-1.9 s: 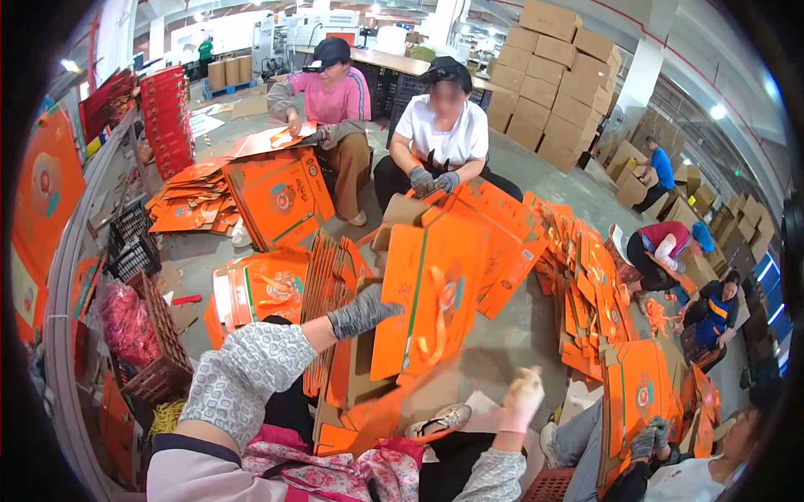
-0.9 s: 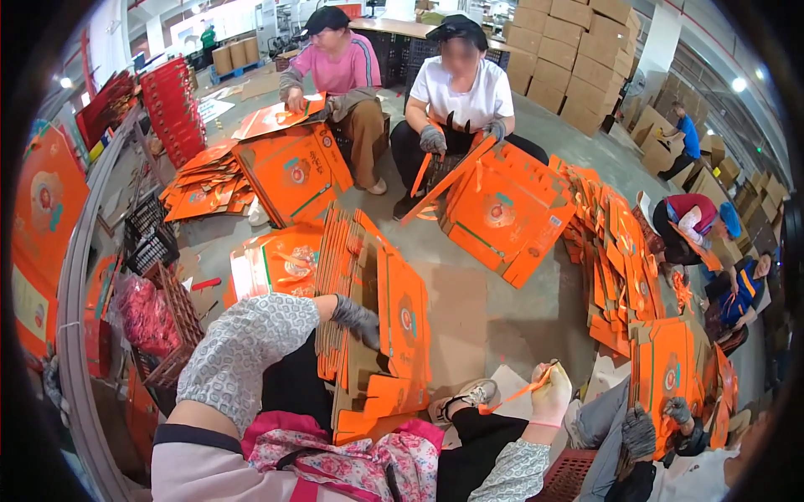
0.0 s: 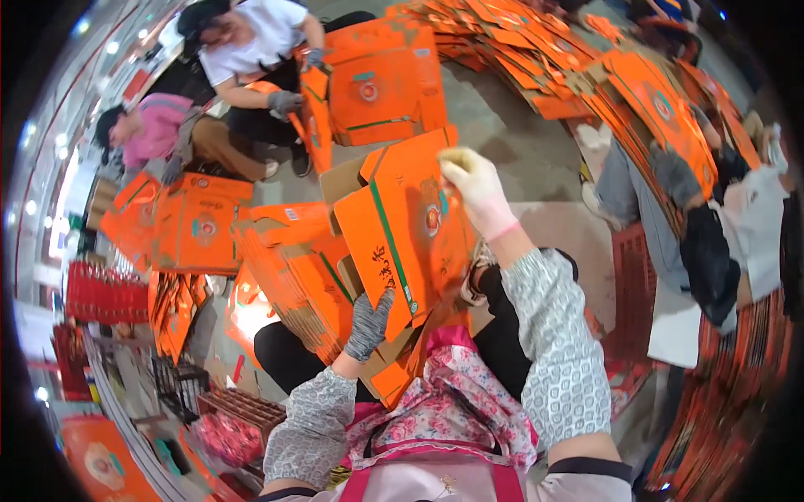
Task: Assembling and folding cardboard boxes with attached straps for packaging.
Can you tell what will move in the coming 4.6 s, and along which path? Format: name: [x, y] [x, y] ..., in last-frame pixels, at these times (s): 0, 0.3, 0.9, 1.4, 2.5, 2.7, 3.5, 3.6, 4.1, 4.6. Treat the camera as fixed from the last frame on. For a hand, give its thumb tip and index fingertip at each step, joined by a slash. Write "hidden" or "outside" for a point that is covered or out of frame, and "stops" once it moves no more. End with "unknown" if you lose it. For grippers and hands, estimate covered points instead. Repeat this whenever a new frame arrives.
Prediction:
orange flat cardboard box: [408, 232] [429, 239] [411, 234] [407, 233] [412, 228] [409, 227] [396, 245] stops
orange ribbon strap: [452, 195] [437, 171] [434, 222] [417, 227] hidden hidden [425, 193] [450, 168] [482, 177] [432, 227]
left hand: [388, 295]/[389, 291] [411, 314]/[415, 300] [380, 248]/[398, 240] [374, 244]/[391, 236] [368, 243]/[382, 234] [364, 233]/[378, 223] [351, 222]/[370, 213] [355, 226]/[373, 217] [376, 245]/[391, 235] [369, 276]/[382, 269]
right hand: [445, 165]/[438, 163] [426, 137]/[424, 138] [429, 203]/[425, 203] [418, 216]/[414, 217] [415, 220]/[420, 216] [418, 222]/[417, 219] [433, 176]/[417, 170] [478, 140]/[462, 131] [592, 128]/[582, 113] [476, 184]/[465, 176]

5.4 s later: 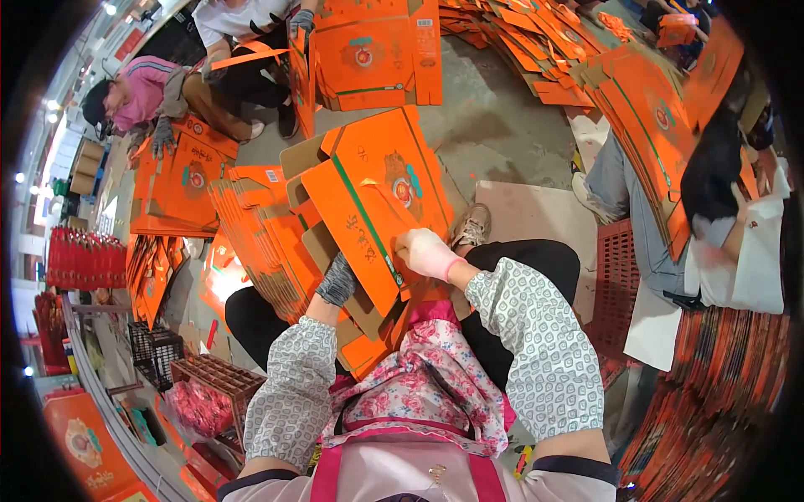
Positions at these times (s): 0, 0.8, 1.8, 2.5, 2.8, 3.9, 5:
orange flat cardboard box: [377, 207] [384, 198] [381, 200] [350, 188] [161, 215] hidden hidden
orange ribbon strap: [392, 207] [393, 206] [395, 206] [348, 198] hidden hidden hidden
left hand: [357, 240]/[366, 241] [378, 241]/[387, 238] [392, 252]/[391, 246] [352, 245]/[348, 235] [180, 320]/[161, 307] [222, 264]/[206, 248] [345, 297]/[350, 280]
right hand: [402, 251]/[401, 251] [406, 255]/[403, 239] [405, 247]/[405, 248] [399, 231]/[394, 232] [410, 195]/[407, 195] [593, 259]/[591, 257] [569, 269]/[566, 266]

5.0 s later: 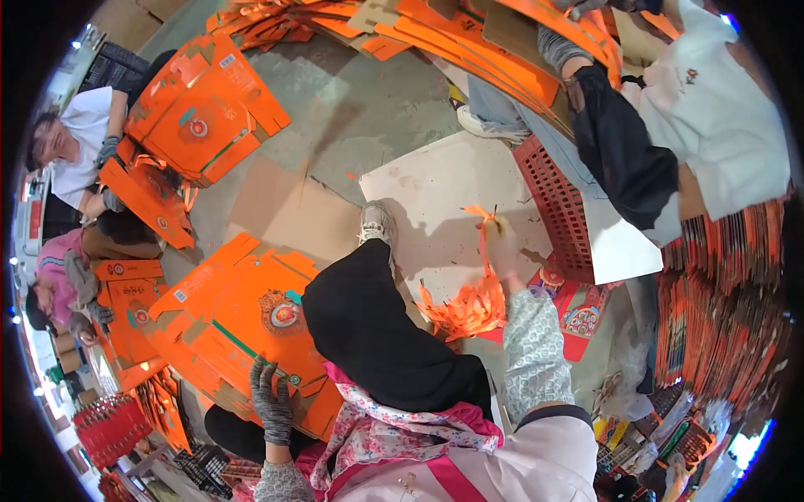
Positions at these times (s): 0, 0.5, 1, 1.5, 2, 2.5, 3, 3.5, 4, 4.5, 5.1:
orange flat cardboard box: [258, 324] [258, 324] [258, 324] [258, 324] [258, 324] [258, 324] [258, 324] [266, 335] [241, 329] [258, 328] [254, 308]
orange ribbon strap: [484, 238] [237, 288] [274, 347] [271, 359] [245, 347] [290, 359] [269, 313] [268, 339] [248, 281] [268, 272] [266, 292]
orange ribbon strap: [484, 238] [237, 288] [274, 347] [271, 359] [270, 352] [291, 365] [273, 318] [277, 346] hidden hidden hidden
left hand: [281, 381]/[276, 365] [253, 343]/[225, 308] [294, 366]/[322, 363] [247, 352]/[233, 333] [226, 367]/[225, 360] [244, 339]/[239, 334] [211, 333]/[186, 335] [227, 330]/[229, 329] [246, 353]/[240, 341] [230, 328]/[245, 305] [243, 309]/[254, 297]
right hand: [489, 226]/[485, 223] [220, 265]/[201, 252] [207, 269]/[205, 281] [220, 328]/[219, 327] [224, 309]/[220, 306] [246, 330]/[250, 334] [228, 260]/[230, 266] [198, 283]/[200, 289] [204, 217]/[201, 220] [221, 209]/[216, 214] [246, 286]/[246, 279]

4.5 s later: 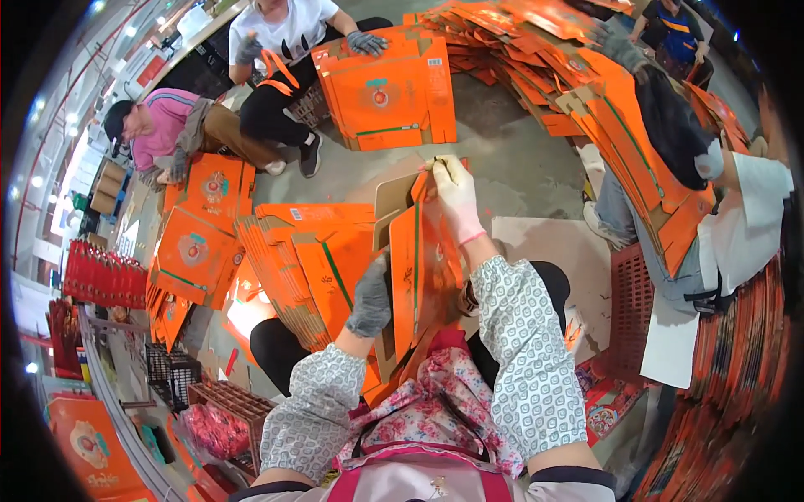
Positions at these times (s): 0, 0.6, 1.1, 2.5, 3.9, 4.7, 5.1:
orange flat cardboard box: [421, 264] [406, 253] [408, 250] [403, 258] hidden hidden [378, 266]
orange ribbon strap: [442, 232] [421, 248] hidden [408, 231] [404, 254] stops
left hand: [380, 253]/[403, 245] [384, 251]/[398, 248] [378, 246]/[390, 245] [372, 248]/[379, 242] unknown
right hand: [439, 164]/[429, 165] [410, 232]/[409, 229] [409, 246]/[407, 242] [434, 215]/[426, 215] [415, 299]/[418, 294] [408, 305]/[410, 300] [405, 303]/[408, 299]

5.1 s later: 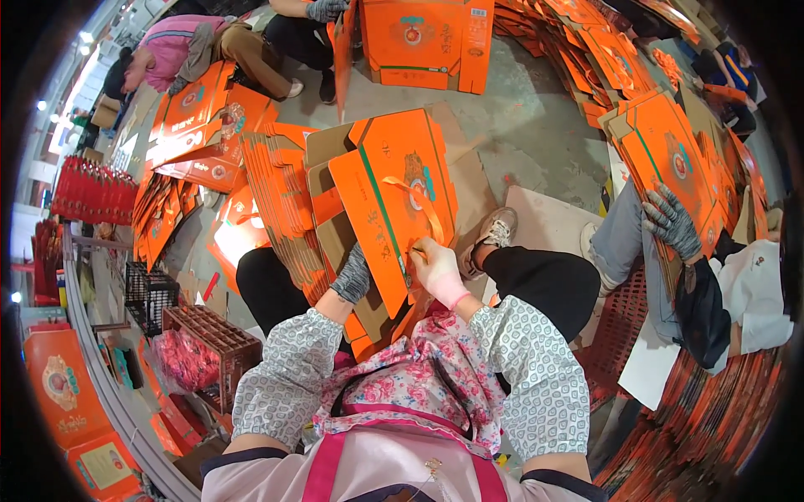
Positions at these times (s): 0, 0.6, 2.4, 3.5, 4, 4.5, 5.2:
orange flat cardboard box: [396, 207] [393, 207] [392, 189] [378, 153] [381, 169] [378, 169] [460, 194]
orange ribbon strap: hidden hidden [430, 274] [524, 257] [516, 245] [493, 251] [477, 192]
left hand: [379, 235]/[387, 236] [378, 234]/[387, 235] [384, 233]/[389, 228] [348, 180]/[365, 169] [340, 158]/[355, 163] [349, 221]/[351, 216] [433, 182]/[439, 172]
right hand: [414, 252]/[418, 248] [411, 253]/[413, 247] [444, 224]/[445, 223] [612, 201]/[592, 187] [553, 194]/[545, 181] [506, 157]/[497, 154] [483, 101]/[474, 99]

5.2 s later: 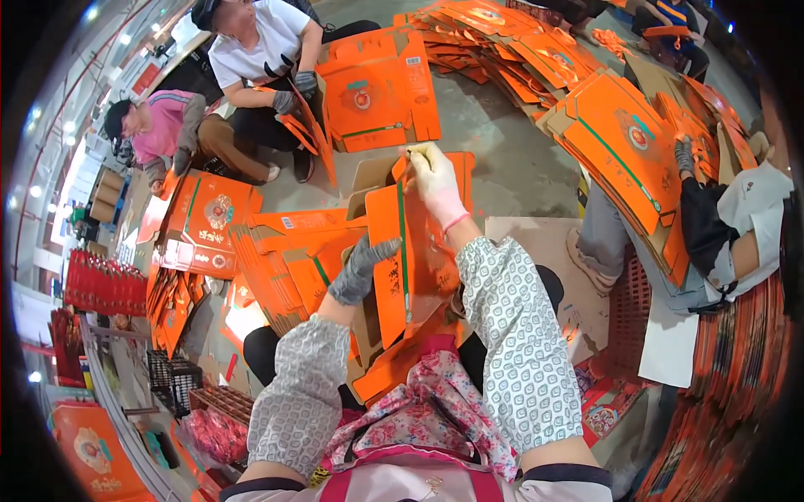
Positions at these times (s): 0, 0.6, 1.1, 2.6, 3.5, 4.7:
orange flat cardboard box: [417, 245] [417, 243] [424, 239] [420, 237] [399, 234] [399, 234]
orange ribbon strap: [433, 238] [429, 250] [427, 246] [421, 215] [446, 214] [419, 231]
left hand: [387, 241]/[395, 230] [377, 232]/[386, 229] [392, 239]/[398, 228] [392, 218]/[397, 216] [371, 256]/[381, 255] [375, 263]/[384, 267]
right hand: [415, 154]/[407, 154] [425, 215]/[422, 215] [418, 214]/[424, 215] [420, 218]/[426, 214] [549, 190]/[539, 167] [405, 275]/[409, 274]

